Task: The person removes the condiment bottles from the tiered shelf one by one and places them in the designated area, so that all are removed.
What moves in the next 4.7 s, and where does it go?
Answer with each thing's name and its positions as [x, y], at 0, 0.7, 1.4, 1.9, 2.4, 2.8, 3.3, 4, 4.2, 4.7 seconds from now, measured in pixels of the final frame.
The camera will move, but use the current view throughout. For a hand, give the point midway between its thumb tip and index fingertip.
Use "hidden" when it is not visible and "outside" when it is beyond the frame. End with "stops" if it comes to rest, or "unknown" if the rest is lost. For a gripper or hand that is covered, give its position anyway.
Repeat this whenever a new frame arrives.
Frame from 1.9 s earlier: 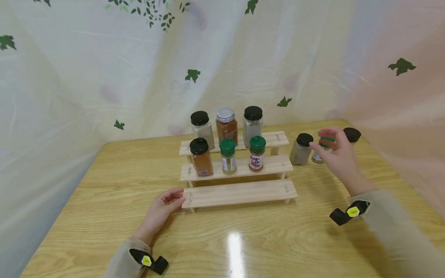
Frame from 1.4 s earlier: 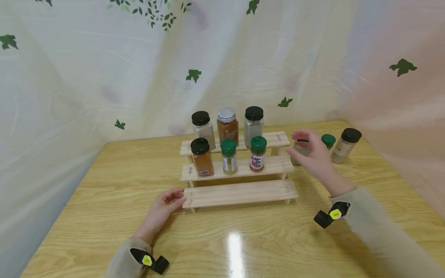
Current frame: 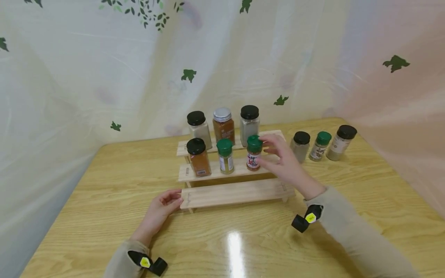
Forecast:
small green-capped bottle of red spice: [254, 153] [254, 153] [254, 153] [254, 153] [257, 156] [263, 158] [275, 162] [299, 166] [303, 166] [307, 165]
right hand: [258, 149] [256, 153] [255, 152] [256, 152] [260, 154] [265, 157] [279, 160] [303, 162] [306, 162] [310, 160]

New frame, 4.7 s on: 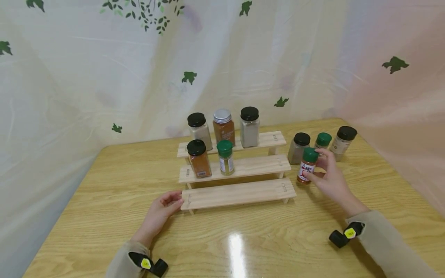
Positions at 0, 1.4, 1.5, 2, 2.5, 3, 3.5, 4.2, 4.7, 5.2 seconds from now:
right hand: [311, 161] [309, 160] [309, 160] [310, 160] [312, 157] [314, 149] [293, 148] [258, 153] [233, 158] [227, 158]

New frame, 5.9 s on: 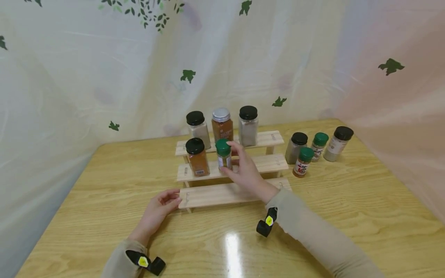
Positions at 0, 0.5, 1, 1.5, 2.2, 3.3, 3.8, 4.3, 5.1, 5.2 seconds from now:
small green-capped bottle of yellowish spice: [224, 156] [225, 158] [234, 162] [249, 166] [297, 165] [325, 161] [319, 161] [318, 161] [321, 161] [323, 160]
right hand: [225, 156] [226, 157] [235, 161] [251, 166] [300, 167] [330, 159] [325, 158] [324, 158] [325, 156] [325, 154]

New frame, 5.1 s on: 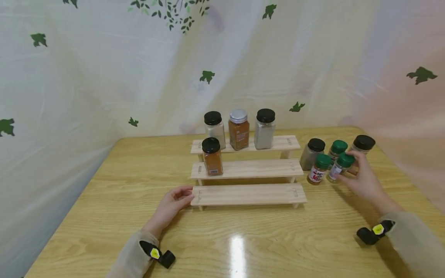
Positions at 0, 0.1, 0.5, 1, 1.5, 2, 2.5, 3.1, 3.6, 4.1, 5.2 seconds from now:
black-lidded jar of orange spice: [213, 157] [213, 157] [213, 157] [213, 157] [213, 157] [213, 157] [212, 156] [212, 156] [212, 157] [213, 163] [252, 176]
right hand: [342, 164] [343, 162] [346, 151] [302, 148] [238, 155] [215, 156] [213, 158] [212, 156] [213, 157] [214, 163] [254, 178]

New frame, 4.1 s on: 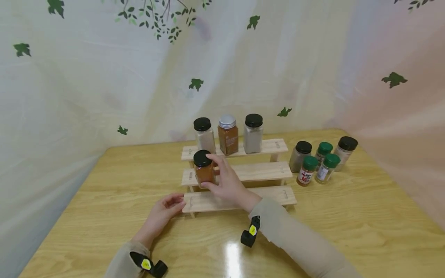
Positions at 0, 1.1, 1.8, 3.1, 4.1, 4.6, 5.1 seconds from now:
black-lidded jar of orange spice: [204, 168] [243, 180] [272, 185] [343, 180] [351, 172] [350, 169] [349, 167]
right hand: [205, 169] [245, 182] [273, 188] [342, 180] [356, 171] [356, 168] [355, 167]

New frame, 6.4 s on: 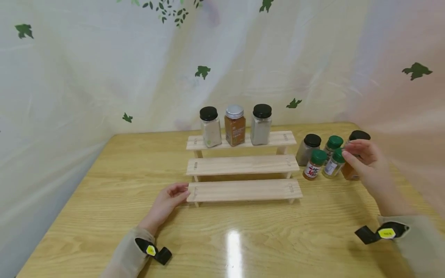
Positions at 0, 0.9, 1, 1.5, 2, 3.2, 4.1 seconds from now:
black-lidded square jar of light grey powder: [261, 125] [261, 125] [261, 125] [260, 125] [260, 125] [266, 130] [282, 145]
right hand: [346, 148] [274, 127] [268, 126] [259, 121] [259, 121] [266, 129] [285, 143]

